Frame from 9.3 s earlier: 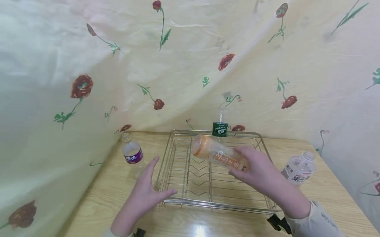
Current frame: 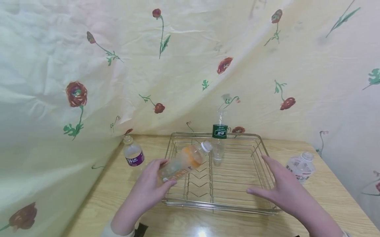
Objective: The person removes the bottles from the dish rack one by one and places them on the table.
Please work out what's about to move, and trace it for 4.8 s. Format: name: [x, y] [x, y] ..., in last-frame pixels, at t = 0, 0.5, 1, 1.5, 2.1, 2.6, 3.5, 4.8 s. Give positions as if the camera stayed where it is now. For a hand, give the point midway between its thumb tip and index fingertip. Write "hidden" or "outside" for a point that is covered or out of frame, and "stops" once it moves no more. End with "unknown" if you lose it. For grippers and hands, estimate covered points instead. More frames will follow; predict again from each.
clear plastic bottle with an orange label: [180, 163] [173, 162] [167, 163] [159, 163] [151, 164] [144, 167] [140, 177] [140, 182]
left hand: [178, 171] [173, 169] [168, 169] [162, 169] [154, 171] [149, 173] [148, 180] [149, 183]
right hand: [262, 171] [269, 177] [273, 181] [275, 184] [278, 187] stops

